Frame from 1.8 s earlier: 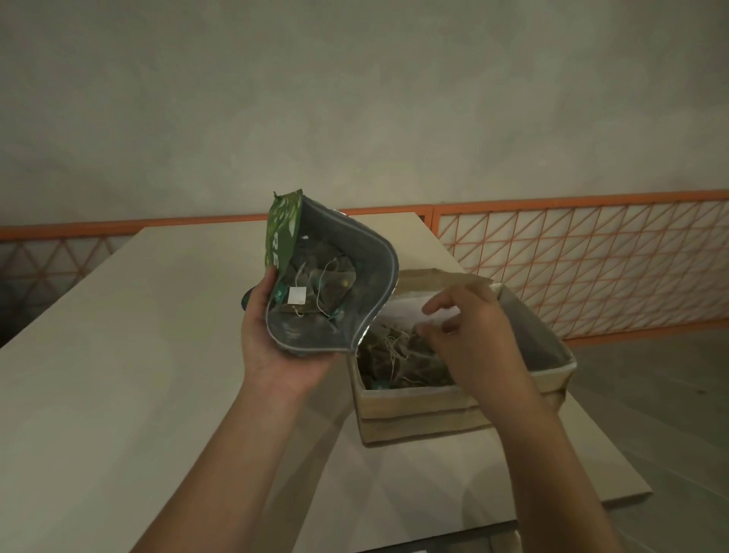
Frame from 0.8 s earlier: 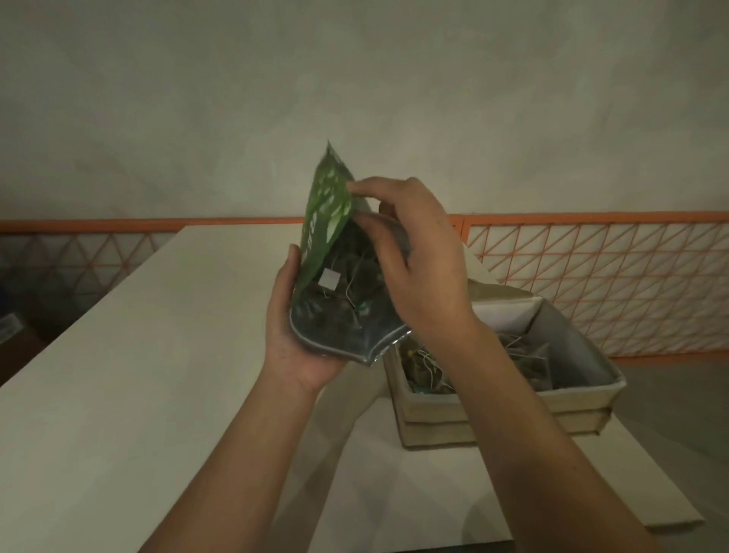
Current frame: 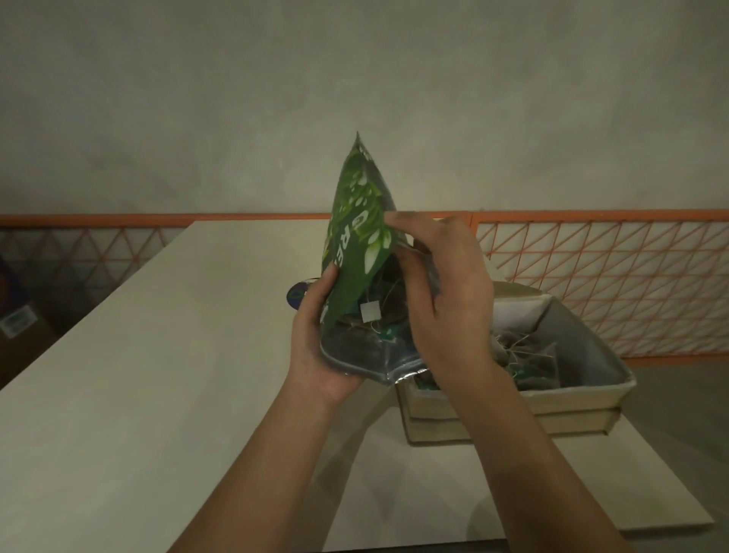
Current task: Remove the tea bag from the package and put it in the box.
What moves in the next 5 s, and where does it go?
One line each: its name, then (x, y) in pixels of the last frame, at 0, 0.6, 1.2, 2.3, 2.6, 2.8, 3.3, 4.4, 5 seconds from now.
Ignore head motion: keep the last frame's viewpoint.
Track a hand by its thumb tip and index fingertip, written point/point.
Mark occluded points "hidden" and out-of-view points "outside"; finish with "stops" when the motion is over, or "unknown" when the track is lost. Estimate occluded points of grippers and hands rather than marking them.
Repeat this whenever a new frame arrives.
green tea pouch: (362, 274) (365, 283) (360, 288) (390, 239) (400, 231) (400, 226) (404, 238) (395, 243) (397, 234)
pyramid tea bag: hidden hidden hidden (480, 239) (514, 262) (502, 299) hidden hidden hidden
pyramid tea bag: hidden hidden hidden hidden (407, 258) (407, 256) (410, 271) (401, 272) (405, 292)
left hand: (341, 272)/(384, 266) (318, 273)/(381, 273) (327, 277)/(374, 277) (356, 230)/(394, 233) (364, 230)/(402, 225) (366, 226)/(397, 218) (368, 238)/(401, 232) (357, 238)/(393, 234) (366, 244)/(398, 246)
right hand: (404, 244)/(393, 214) (413, 231)/(404, 198) (391, 266)/(411, 220) (469, 240)/(495, 204) (501, 257)/(511, 243) (486, 285)/(497, 286) (468, 316)/(473, 301) (446, 281)/(445, 293) (408, 298)/(413, 276)

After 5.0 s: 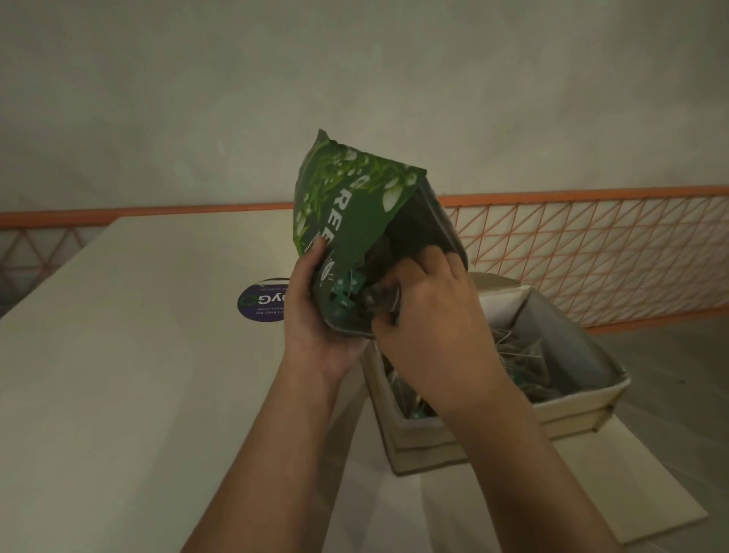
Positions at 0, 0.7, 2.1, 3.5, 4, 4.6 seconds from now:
pyramid tea bag: (379, 299) (413, 286) hidden hidden hidden hidden
pyramid tea bag: hidden hidden hidden (387, 307) (459, 264) hidden
right hand: (384, 306)/(387, 279) (444, 304)/(437, 301) (417, 307)/(422, 300) (405, 320)/(409, 321) (479, 242)/(470, 239) (464, 309)/(459, 313)

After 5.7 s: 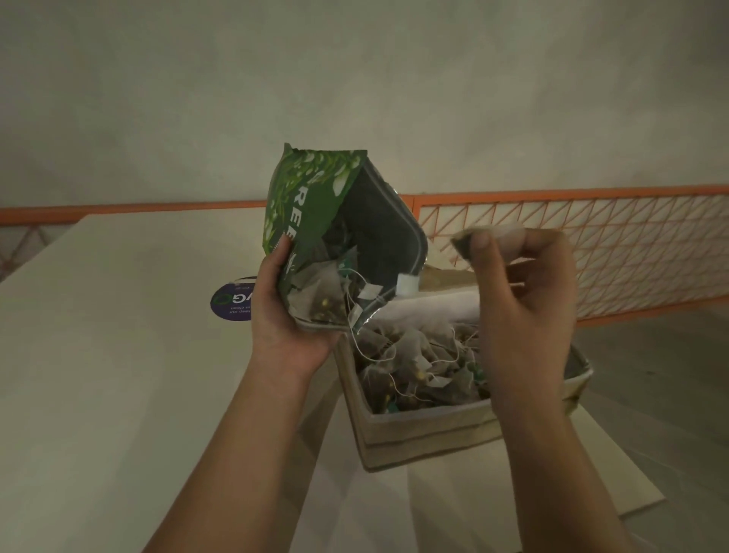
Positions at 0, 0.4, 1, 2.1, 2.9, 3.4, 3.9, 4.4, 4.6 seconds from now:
pyramid tea bag: (484, 244) (478, 295) hidden hidden hidden hidden hidden hidden hidden
pyramid tea bag: (318, 293) (316, 294) (318, 294) (476, 291) hidden hidden hidden hidden hidden
pyramid tea bag: hidden hidden hidden (326, 295) (318, 295) (366, 321) (381, 368) hidden hidden
right hand: (480, 236)/(493, 243) (490, 283)/(495, 271) (410, 295)/(410, 306) (497, 246)/(483, 255) (324, 291)/(349, 255) (367, 312)/(367, 318) (373, 376)/(385, 372) (358, 327)/(390, 315) (350, 322)/(369, 325)

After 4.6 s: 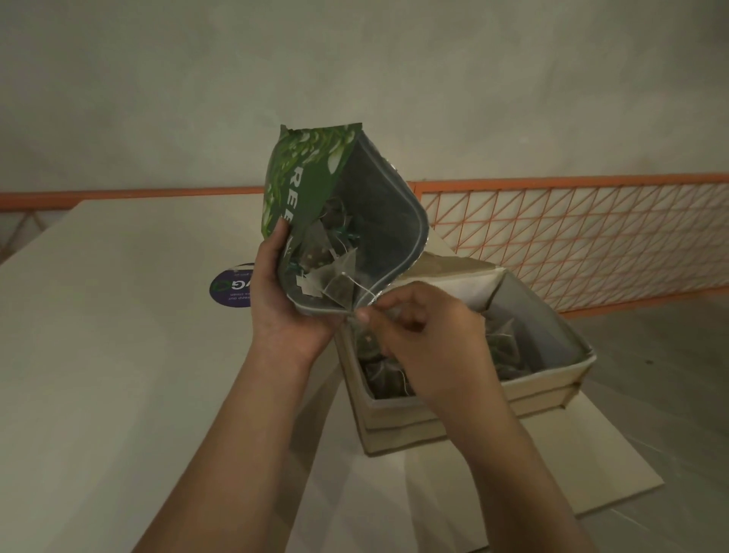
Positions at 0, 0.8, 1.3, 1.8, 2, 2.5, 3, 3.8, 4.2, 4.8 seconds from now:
pyramid tea bag: (336, 280) (340, 280) (366, 271) hidden hidden hidden hidden hidden hidden hidden
pyramid tea bag: hidden hidden (315, 250) (314, 248) (313, 247) (316, 247) (314, 255) (455, 231) hidden hidden
right hand: (351, 306)/(370, 309) (373, 288)/(376, 302) (417, 266)/(412, 268) (392, 333)/(380, 308) (382, 376)/(362, 342) (391, 335)/(392, 306) (322, 234)/(317, 224) (438, 232)/(448, 195) (460, 280)/(474, 276) (403, 266)/(401, 269)

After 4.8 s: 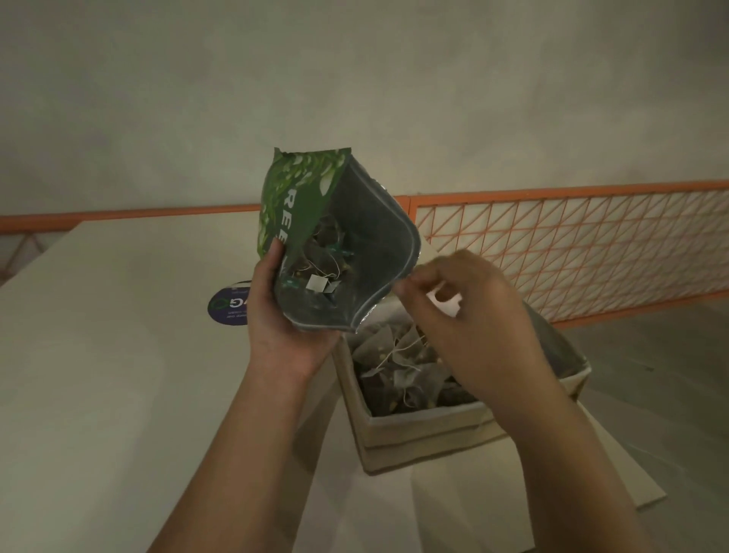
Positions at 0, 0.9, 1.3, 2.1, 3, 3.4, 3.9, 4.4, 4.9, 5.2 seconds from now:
green tea pouch: (335, 237) (324, 232) (333, 221) (369, 227) (361, 227) (348, 230) (353, 233) (369, 234) (369, 238) (371, 246)
pyramid tea bag: hidden (335, 268) (361, 265) hidden hidden hidden hidden hidden hidden hidden
pyramid tea bag: hidden hidden hidden hidden hidden (350, 281) (524, 337) hidden hidden hidden
left hand: (287, 238)/(330, 234) (288, 242)/(332, 232) (280, 232)/(327, 219) (317, 230)/(359, 218) (315, 249)/(362, 237) (310, 238)/(362, 229) (304, 238)/(355, 224) (318, 238)/(362, 226) (313, 242)/(362, 230) (316, 247)/(363, 235)
right hand: (397, 284)/(395, 286) (345, 233)/(345, 232) (431, 169)/(432, 170) (479, 286)/(469, 307) (338, 267)/(331, 262) (364, 219)/(348, 222) (525, 202)/(509, 205) (466, 323)/(454, 332) (482, 346)/(477, 327) (434, 355)/(440, 382)

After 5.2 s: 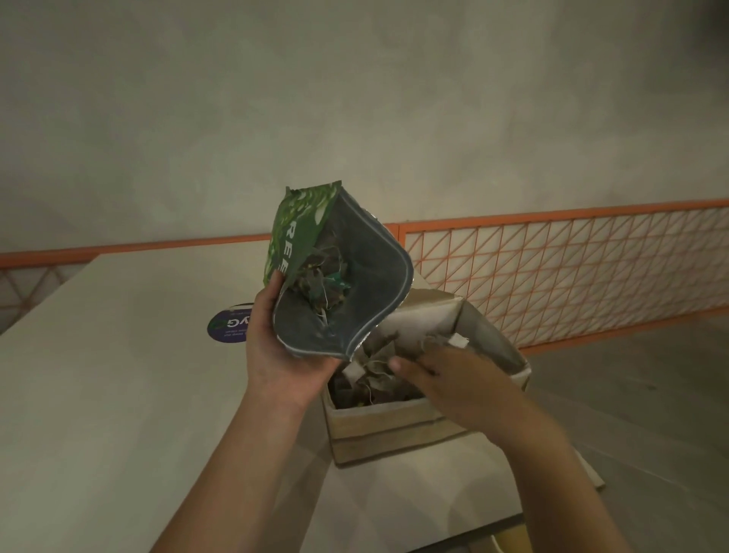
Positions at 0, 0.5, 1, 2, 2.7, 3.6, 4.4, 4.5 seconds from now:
green tea pouch: (336, 269) (321, 265) (322, 254) (338, 259) (339, 257) (342, 260) (327, 264) (322, 267)
pyramid tea bag: hidden hidden (311, 292) (455, 324) hidden hidden hidden hidden
pyramid tea bag: hidden hidden hidden (312, 314) (323, 319) (463, 301) hidden hidden
left hand: (289, 271)/(330, 260) (284, 275)/(328, 264) (286, 265)/(327, 258) (296, 265)/(335, 255) (302, 271)/(346, 264) (299, 266)/(334, 253) (279, 266)/(327, 254) (278, 268)/(331, 261)
right hand: (390, 359)/(400, 384) (327, 297)/(317, 296) (326, 259)/(328, 263) (480, 228)/(469, 236) (351, 303)/(347, 289) (457, 308)/(455, 271) (405, 276)/(404, 249) (360, 263)/(370, 226)

